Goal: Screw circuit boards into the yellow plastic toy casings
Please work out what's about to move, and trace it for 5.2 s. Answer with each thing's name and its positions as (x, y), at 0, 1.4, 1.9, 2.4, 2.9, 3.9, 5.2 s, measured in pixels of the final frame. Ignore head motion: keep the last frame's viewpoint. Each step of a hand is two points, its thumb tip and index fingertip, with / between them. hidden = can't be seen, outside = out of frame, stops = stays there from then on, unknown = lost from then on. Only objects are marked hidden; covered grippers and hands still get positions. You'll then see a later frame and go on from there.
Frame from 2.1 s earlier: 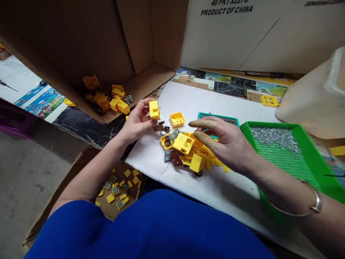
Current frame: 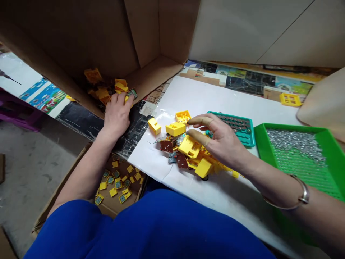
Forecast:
yellow plastic toy casing: hidden hidden hidden hidden hidden (159, 126) (170, 121)
left hand: (131, 111)/(135, 99) (184, 114)/(180, 108) (182, 112)/(179, 105) (180, 114)/(178, 105) (133, 89)/(129, 85) (154, 130)/(156, 131) (160, 124)/(171, 120)
right hand: (189, 130)/(187, 127) (180, 126)/(178, 127) (181, 132)/(182, 132) (182, 136)/(188, 138) (189, 132)/(189, 124) (170, 116)/(166, 107) (179, 123)/(177, 126)

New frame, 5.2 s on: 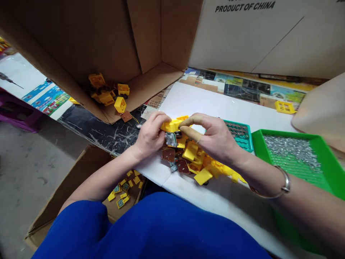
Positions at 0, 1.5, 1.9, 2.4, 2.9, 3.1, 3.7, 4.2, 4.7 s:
yellow plastic toy casing: (171, 126) (167, 126) (168, 120) (152, 130) hidden hidden hidden hidden hidden
yellow plastic toy casing: hidden hidden hidden hidden (152, 98) (159, 103) (165, 109) (165, 118) (180, 120)
left hand: (162, 129)/(172, 125) (164, 129)/(162, 124) (165, 129)/(167, 118) (131, 94)/(130, 88) (150, 97)/(146, 99) (157, 104)/(157, 104) (157, 110)/(166, 109) (165, 111)/(167, 118) (187, 134)/(182, 108)
right hand: (180, 128)/(179, 130) (178, 125)/(173, 115) (179, 121)/(176, 111) (175, 128)/(172, 120) (179, 128)/(175, 122) (181, 125)/(177, 119) (179, 118)/(176, 109) (172, 120)/(170, 107) (188, 125)/(191, 124)

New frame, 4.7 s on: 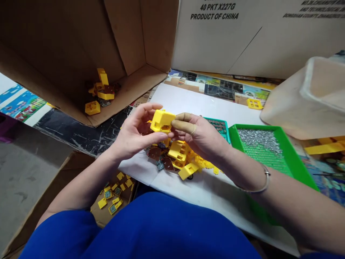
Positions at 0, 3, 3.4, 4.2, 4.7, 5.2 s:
yellow plastic toy casing: (162, 121) (178, 152) (178, 152) (178, 152) hidden hidden
yellow plastic toy casing: hidden (133, 114) (135, 116) (171, 126) (172, 133) (172, 135)
left hand: (167, 133)/(162, 109) (126, 99)/(136, 111) (127, 101)/(136, 112) (166, 126)/(167, 120) (169, 132)/(169, 122) (168, 133)/(168, 122)
right hand: (167, 124)/(171, 124) (233, 174)/(230, 169) (208, 163)/(192, 158) (169, 129)/(170, 121) (171, 137)/(179, 134) (169, 142)/(182, 137)

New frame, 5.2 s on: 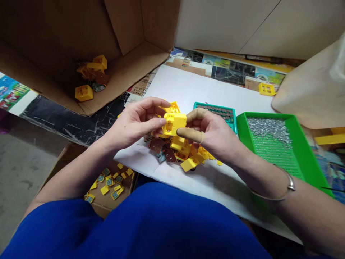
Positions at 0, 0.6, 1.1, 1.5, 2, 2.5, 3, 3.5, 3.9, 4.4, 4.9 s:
yellow plastic toy casing: (174, 124) (175, 129) (173, 124) (173, 125) (165, 129) stops
yellow plastic toy casing: hidden hidden hidden hidden hidden hidden (119, 82) (126, 98) (129, 135) (129, 131) (131, 136)
left hand: (170, 122)/(170, 109) (168, 141)/(176, 113) (173, 140)/(173, 107) (171, 140)/(172, 106) (113, 75)/(105, 58) (111, 68)/(110, 68) (113, 81)/(110, 73) (119, 98)/(113, 86) (132, 112)/(127, 104) (129, 143)/(128, 127) (131, 147)/(127, 130)
right hand: (171, 133)/(185, 126) (173, 134)/(182, 127) (173, 129)/(177, 119) (173, 131)/(177, 120) (172, 129)/(176, 114) (172, 131)/(170, 119) (174, 132)/(170, 119) (173, 132)/(171, 121) (174, 133)/(173, 121) stops

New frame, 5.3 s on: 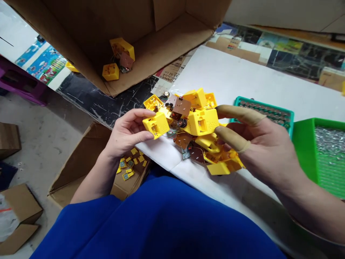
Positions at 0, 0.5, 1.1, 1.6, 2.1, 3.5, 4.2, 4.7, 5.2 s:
yellow plastic toy casing: (156, 125) (163, 125) (147, 133) stops
yellow plastic toy casing: (111, 71) (111, 71) (109, 69) (133, 77) (145, 97) (155, 95) stops
yellow plastic toy casing: hidden hidden hidden hidden hidden (119, 44) (132, 60) (143, 79) (157, 87)
left hand: (157, 136)/(153, 116) (161, 134)/(162, 118) (126, 82)/(122, 79) (130, 80)/(120, 78) (137, 102)/(130, 91) (132, 82)/(128, 78) (134, 65)/(129, 54) (150, 95)/(140, 76) (149, 98)/(153, 79)
right hand: (211, 128)/(211, 112) (212, 128)/(211, 114) (211, 129)/(207, 116) stops

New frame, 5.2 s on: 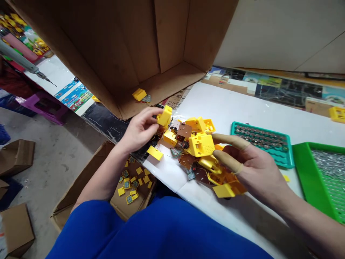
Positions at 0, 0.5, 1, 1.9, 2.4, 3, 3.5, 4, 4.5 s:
yellow plastic toy casing: (163, 121) (163, 121) (163, 121) (163, 121) (163, 121) (163, 121) (169, 121) (173, 122) (173, 122)
yellow plastic toy casing: (165, 116) (156, 117) (156, 117) (156, 117) (156, 117) (156, 117) (158, 112) hidden hidden
yellow plastic toy casing: (140, 94) (141, 92) (160, 117) (180, 105) (209, 89) hidden outside outside (332, 256)
pile of yellow casings with circuit boards: (194, 154) (194, 154) (194, 154) (194, 154) (194, 154) (205, 157) (192, 133) (200, 129) (200, 129)
left hand: (159, 124)/(162, 111) (144, 99)/(142, 87) (162, 126)/(164, 109) unknown
right hand: (211, 150)/(208, 140) (211, 151)/(207, 141) (212, 151)/(207, 140) (212, 151)/(207, 140) (235, 145)/(228, 129) outside/(338, 212) outside (314, 258)/(299, 221) (292, 257)/(281, 220)

